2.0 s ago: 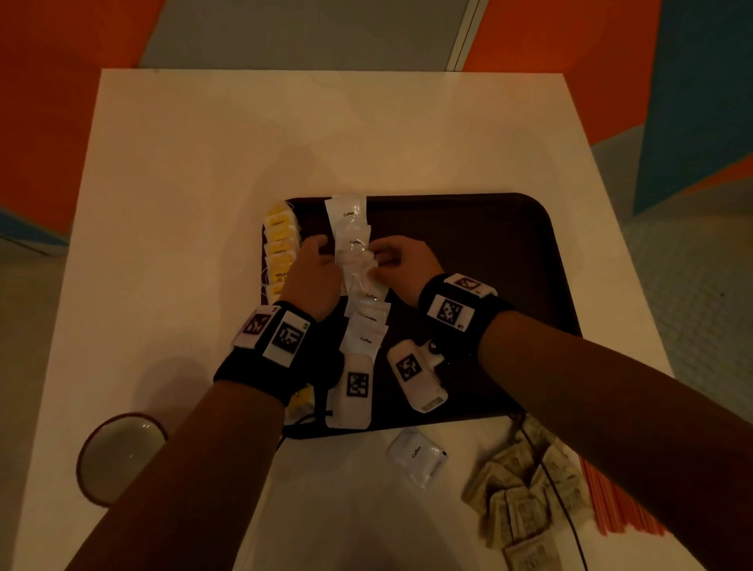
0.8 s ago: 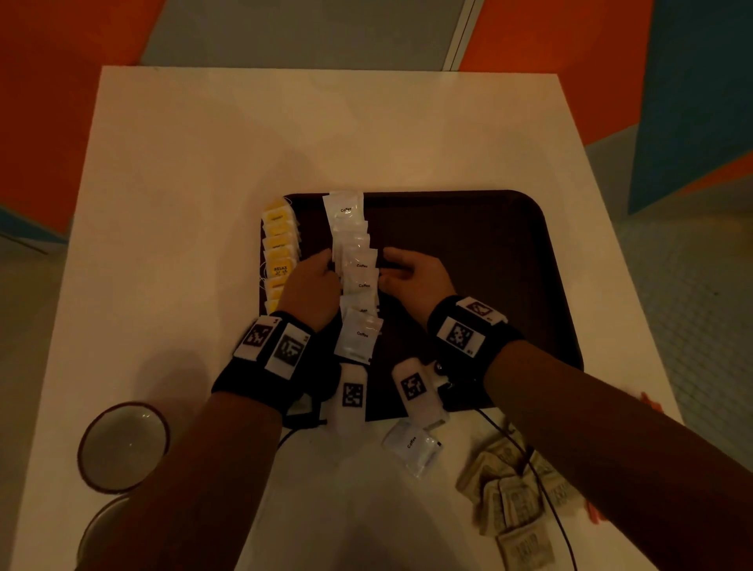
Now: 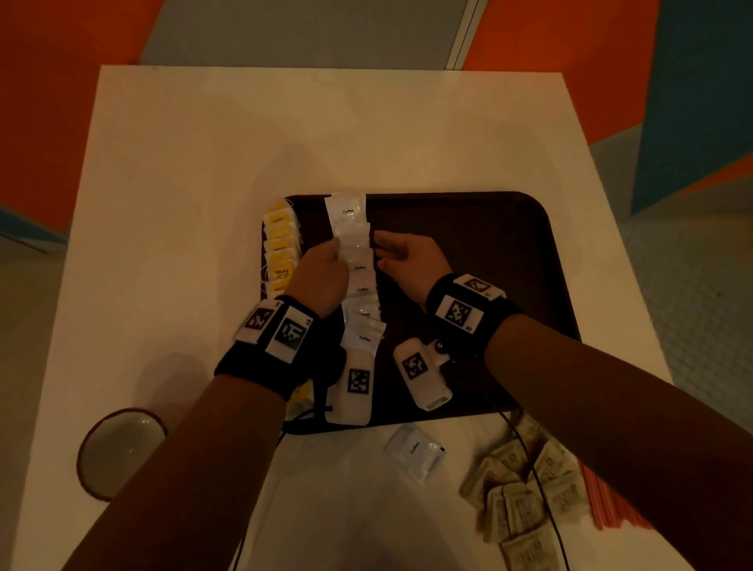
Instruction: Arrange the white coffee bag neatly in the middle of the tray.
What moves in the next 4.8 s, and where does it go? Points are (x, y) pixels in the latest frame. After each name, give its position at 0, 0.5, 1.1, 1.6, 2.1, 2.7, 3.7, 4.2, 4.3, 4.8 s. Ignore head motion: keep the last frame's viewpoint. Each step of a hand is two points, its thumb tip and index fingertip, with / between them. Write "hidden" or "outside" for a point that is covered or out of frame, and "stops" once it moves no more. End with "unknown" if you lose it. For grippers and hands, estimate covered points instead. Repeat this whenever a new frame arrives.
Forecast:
left hand: (344, 263)/(362, 250) (348, 233)/(349, 207) (342, 249)/(352, 227) (347, 340)/(341, 301) (347, 337)/(330, 300) (342, 323)/(325, 285) (349, 229)/(331, 217) (350, 202)/(332, 202) (351, 224)/(342, 198) outside/(398, 503)
right hand: (381, 264)/(377, 234) (380, 255)/(380, 220) (385, 257)/(382, 223) (396, 355)/(385, 333) (394, 355)/(381, 318) (392, 332)/(388, 287) (380, 268)/(376, 227) (379, 254)/(378, 213) (392, 259)/(390, 218) (425, 454)/(427, 418)

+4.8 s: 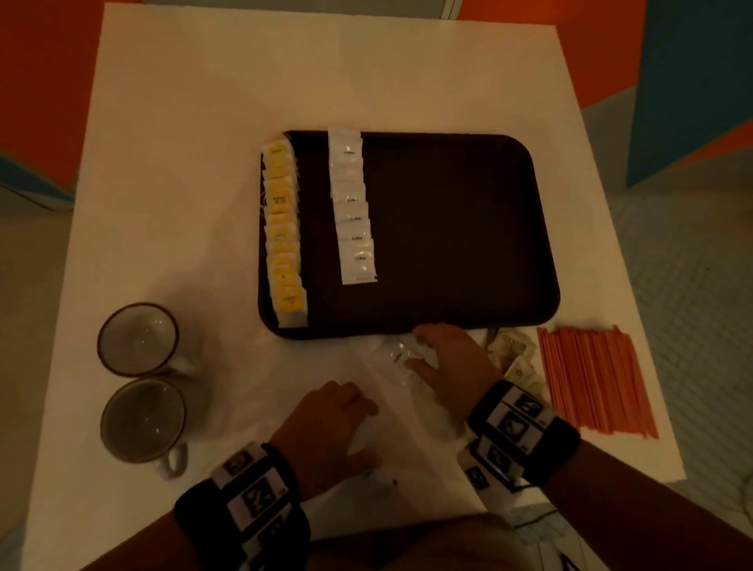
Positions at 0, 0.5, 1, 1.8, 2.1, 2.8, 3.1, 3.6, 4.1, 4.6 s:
white coffee sachet: (400, 357) (397, 351) (405, 311) (363, 300) stops
white coffee sachet: hidden (361, 420) (365, 307) (358, 269) stops
left hand: (388, 459)/(382, 401) (356, 418)/(367, 390) (353, 292)/(356, 280) (347, 298)/(345, 279) (340, 296)/(338, 274) (336, 291)/(341, 273) (335, 277)/(340, 261) (334, 245)/(349, 233) (337, 219)/(359, 208) (329, 200)/(345, 191)
right hand: (407, 358)/(410, 331) (402, 354)/(394, 337) (406, 311)/(403, 298) (381, 309)/(388, 300) (385, 304)/(376, 281) (387, 297)/(376, 272) (389, 279)/(377, 253) (383, 258)/(378, 229) (380, 233)/(371, 209) (374, 223)/(361, 199)

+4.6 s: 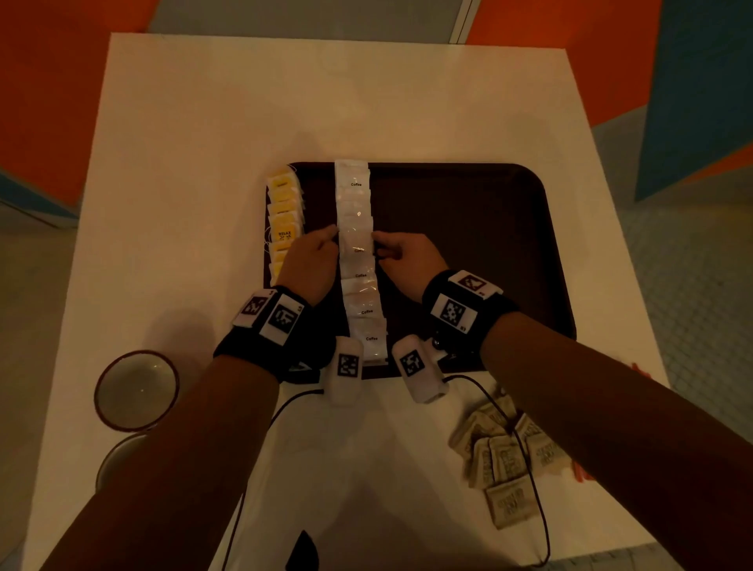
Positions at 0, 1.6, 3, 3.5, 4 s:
left hand: (336, 240)/(352, 229) (349, 260)/(370, 250) (334, 272)/(331, 253) (342, 284)/(334, 258) (340, 331)/(332, 302)
right hand: (382, 261)/(369, 235) (391, 292)/(382, 260) (395, 299)/(381, 264) (399, 321)/(378, 289) (400, 329)/(380, 309)

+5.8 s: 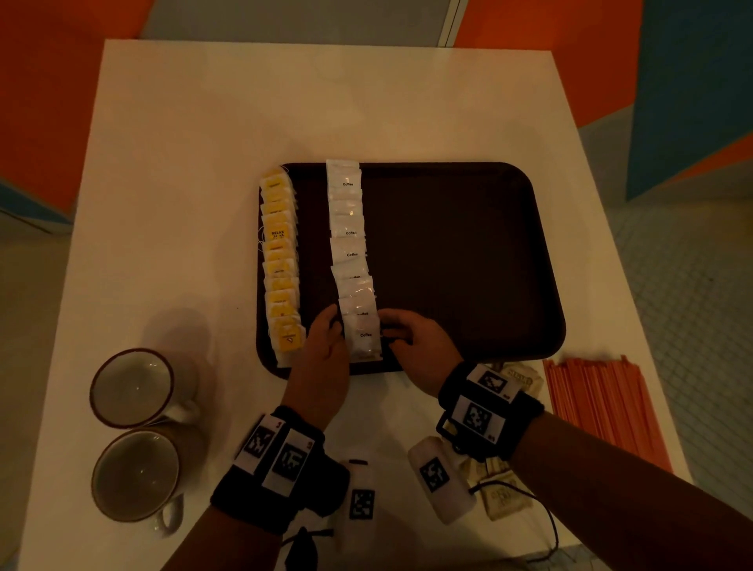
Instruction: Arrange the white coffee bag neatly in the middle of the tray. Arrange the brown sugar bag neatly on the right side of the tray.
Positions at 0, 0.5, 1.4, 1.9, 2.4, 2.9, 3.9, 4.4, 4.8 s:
bunch of brown sugar packets: (489, 461) (489, 461) (489, 461) (489, 461) (489, 461) (510, 444) (522, 431) outside hidden
left hand: (338, 327)/(337, 301) (335, 287)/(325, 264) (333, 283)/(322, 262) (333, 310)/(323, 285) (327, 380)/(342, 349) (455, 468)/(434, 405) (468, 414)/(482, 400) (572, 384)/(575, 327) (682, 441)/(654, 381)
right hand: (394, 343)/(376, 311) (388, 311)/(377, 277) (381, 304)/(369, 276) (389, 326)/(376, 293) (490, 367)/(472, 334) (507, 446)/(520, 369) (491, 432)/(484, 388) (637, 398)/(630, 335) (717, 430)/(692, 292)

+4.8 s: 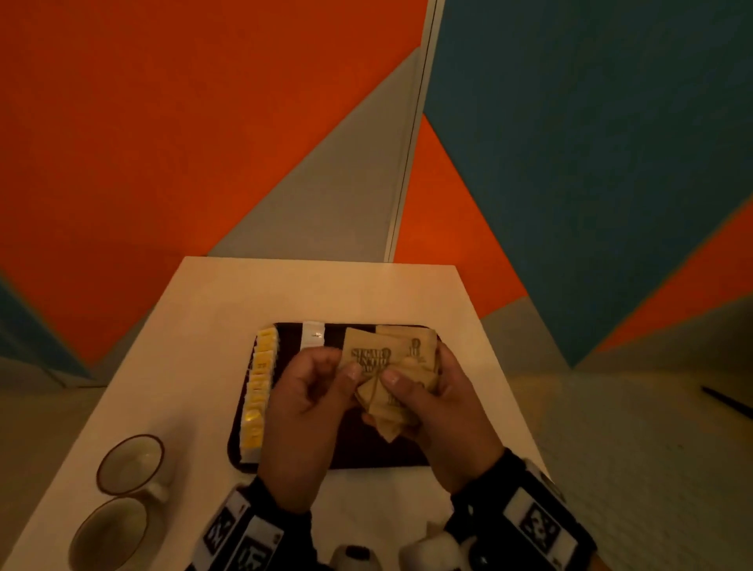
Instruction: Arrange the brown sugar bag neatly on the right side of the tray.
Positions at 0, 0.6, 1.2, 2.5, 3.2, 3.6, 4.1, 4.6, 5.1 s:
bunch of brown sugar packets: (389, 373) (351, 370) (361, 379) (370, 376) (340, 395) (341, 418) (332, 401) (324, 406) (323, 403)
left hand: (352, 362)/(360, 356) (302, 354)/(304, 368) (336, 378)/(358, 351) (304, 376)/(319, 366) (312, 363)/(320, 369) (322, 377)/(353, 379) (327, 382)/(323, 383) (316, 371)/(314, 361) (329, 375)/(337, 373)
right hand: (386, 376)/(391, 340) (361, 381)/(363, 347) (370, 387)/(369, 354) (382, 378)/(373, 349) (359, 404)/(353, 377) (347, 423)/(333, 407) (341, 410)/(335, 392) (327, 409)/(319, 385) (326, 405)/(325, 364)

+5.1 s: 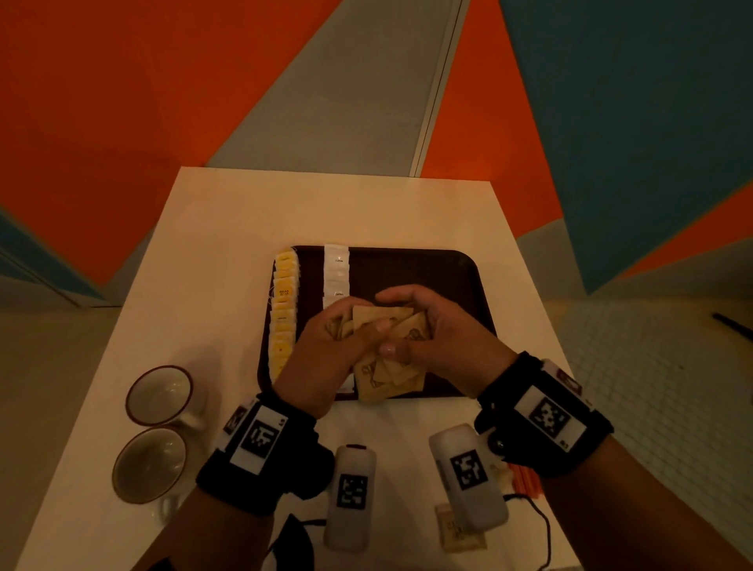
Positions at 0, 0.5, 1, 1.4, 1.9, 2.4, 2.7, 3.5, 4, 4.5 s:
bunch of brown sugar packets: (384, 350) (385, 327) (386, 345) (380, 339) (386, 333) (382, 325) (369, 324) (378, 343) (367, 363) (371, 357)
left hand: (382, 313)/(389, 310) (362, 326)/(362, 271) (351, 288)/(374, 278) (364, 316)/(366, 325) (372, 318)/(379, 313) (360, 309)/(370, 319) (350, 308)/(358, 323) (335, 301)/(395, 306) (358, 303)/(401, 316) (359, 302)/(411, 333)
right hand: (378, 347)/(374, 300) (404, 317)/(399, 285) (385, 330)/(380, 304) (394, 314)/(387, 291) (409, 295)/(408, 268) (401, 312)/(397, 284) (453, 298)/(445, 286) (388, 319)/(383, 293) (351, 390)/(346, 331) (354, 396)/(344, 333)

